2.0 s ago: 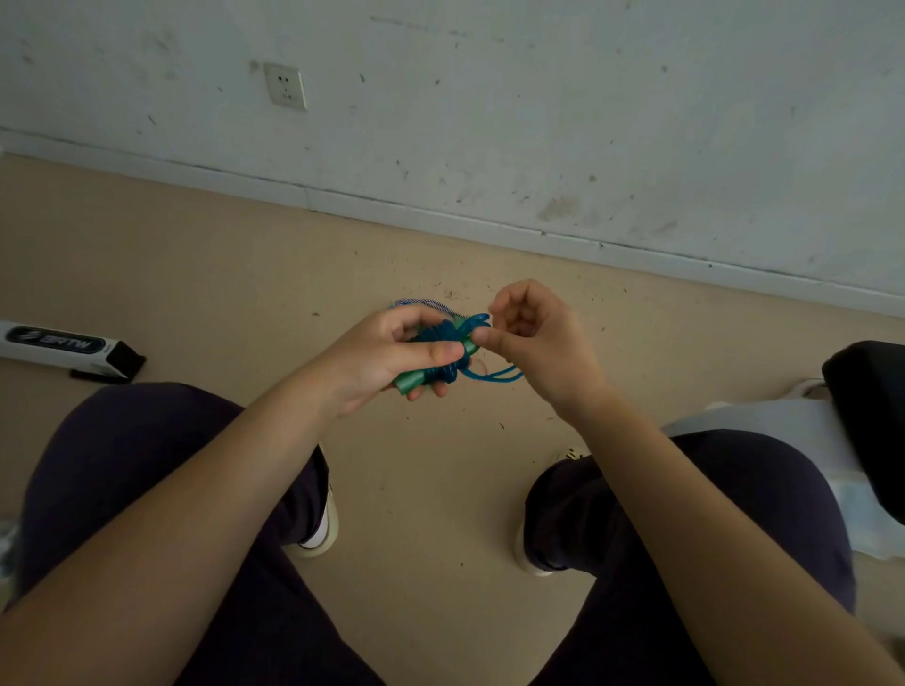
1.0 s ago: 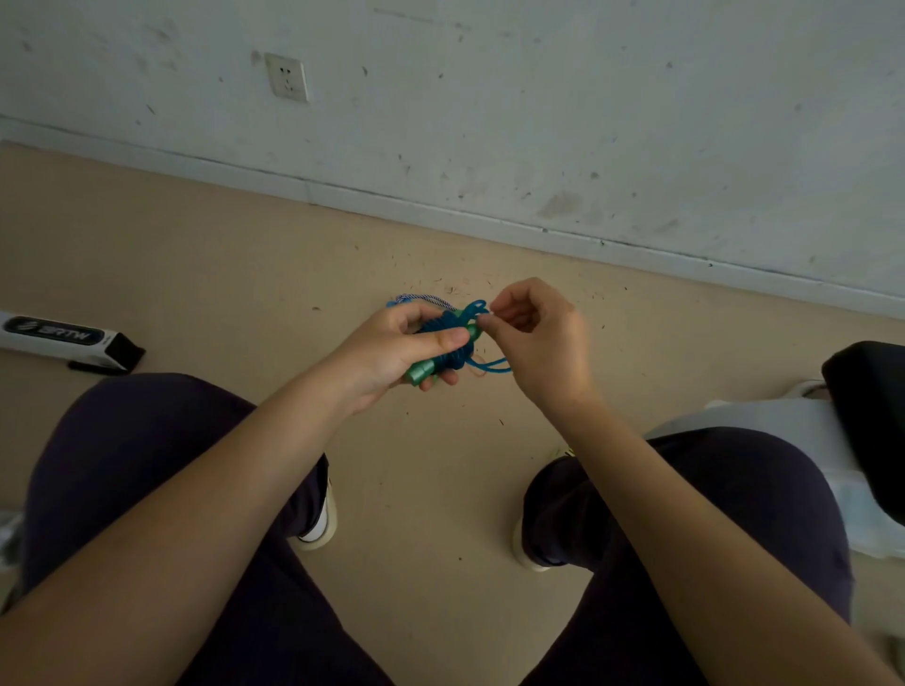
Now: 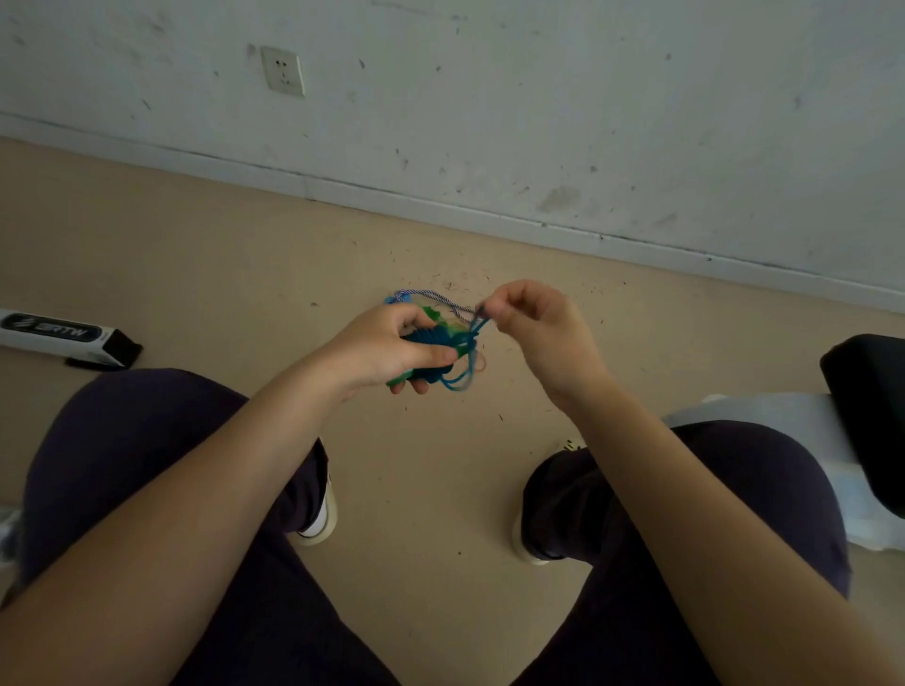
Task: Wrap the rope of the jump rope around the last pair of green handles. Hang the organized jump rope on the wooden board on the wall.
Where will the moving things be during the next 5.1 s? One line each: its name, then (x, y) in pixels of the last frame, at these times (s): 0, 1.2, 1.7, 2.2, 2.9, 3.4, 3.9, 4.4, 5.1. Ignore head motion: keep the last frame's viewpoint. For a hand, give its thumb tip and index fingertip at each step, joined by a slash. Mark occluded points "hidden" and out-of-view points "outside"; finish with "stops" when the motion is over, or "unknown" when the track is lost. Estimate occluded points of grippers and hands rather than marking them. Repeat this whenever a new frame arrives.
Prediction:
blue jump rope with green handles: (431, 352) (417, 409) (394, 396) (401, 411) (416, 397) (398, 410) (423, 284) (430, 334) (430, 336)
left hand: (456, 356)/(440, 338) (485, 371)/(476, 384) (458, 363)/(458, 367) (462, 382)/(476, 383) (475, 358)/(466, 382) (470, 378)/(457, 403) (455, 291)/(452, 277) (441, 336)/(424, 337) (440, 345)/(420, 332)
right hand: (490, 306)/(486, 310) (492, 297)/(508, 306) (471, 314)/(493, 346) (482, 302)/(502, 328) (484, 290)/(493, 323) (473, 299)/(501, 322) (504, 229)/(513, 254) (483, 319)/(485, 334) (445, 346)/(449, 364)

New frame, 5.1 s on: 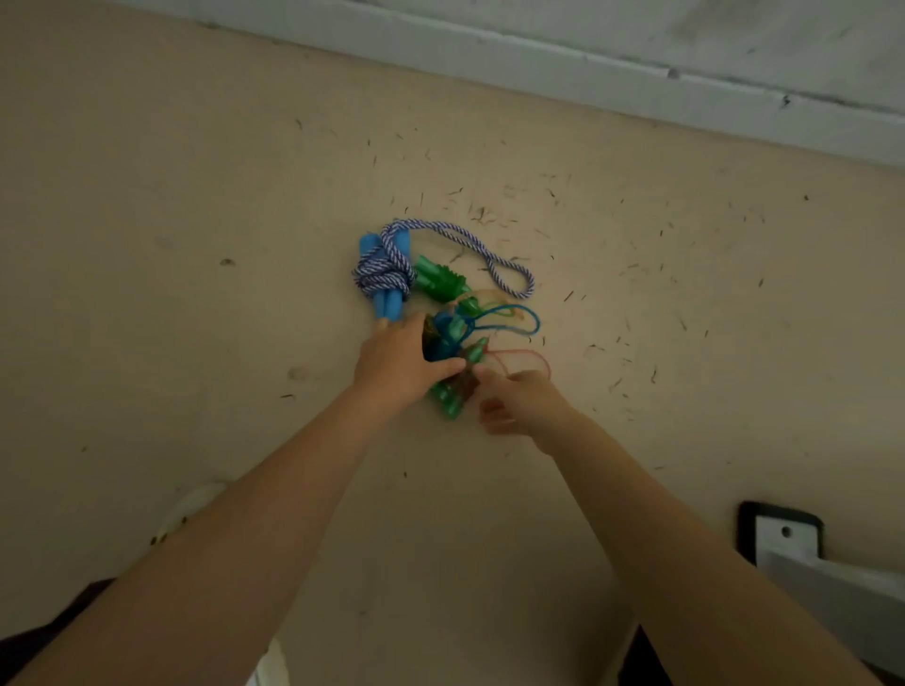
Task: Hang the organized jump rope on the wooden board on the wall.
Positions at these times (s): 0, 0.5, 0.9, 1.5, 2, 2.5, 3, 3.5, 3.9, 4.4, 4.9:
blue jump rope with green handles: (445, 335) (470, 370) hidden hidden hidden hidden hidden hidden hidden hidden hidden
pink jump rope with green handles: (460, 382) (514, 390) hidden hidden hidden hidden hidden hidden hidden hidden hidden
orange jump rope with blue handles: (428, 330) (437, 320) (457, 297) hidden hidden hidden hidden hidden hidden hidden hidden
left hand: (465, 358)/(426, 324) (479, 371)/(479, 354) unknown
right hand: (476, 364)/(483, 395) (481, 362)/(478, 358) unknown

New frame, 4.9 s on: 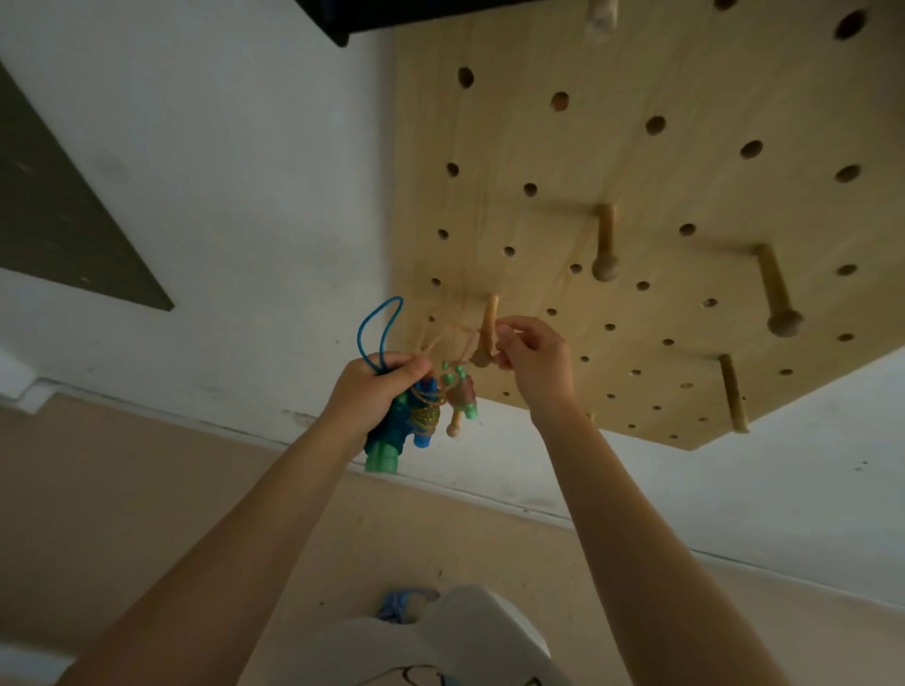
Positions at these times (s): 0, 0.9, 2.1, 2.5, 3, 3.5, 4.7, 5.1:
blue jump rope with green handles: (390, 429) (413, 440) (429, 391) (424, 434) (474, 401) (461, 386) hidden hidden
pink jump rope with green handles: (461, 392) (464, 384) (459, 368) stops
orange jump rope with blue handles: (426, 410) (485, 416) (489, 378) stops
left hand: (427, 362)/(431, 370) (451, 369)/(446, 387) (460, 322)/(459, 335) (481, 358)/(481, 378) (469, 335)/(473, 343) (484, 307)/(474, 318) (413, 636)/(410, 624) (404, 616)/(388, 591)
right hand: (505, 331)/(495, 330) (494, 368)/(485, 378) (501, 335)/(504, 331) (491, 329)/(485, 347) (503, 357)/(502, 358) (489, 316)/(496, 328) (449, 643)/(450, 648) (405, 615)/(408, 621)

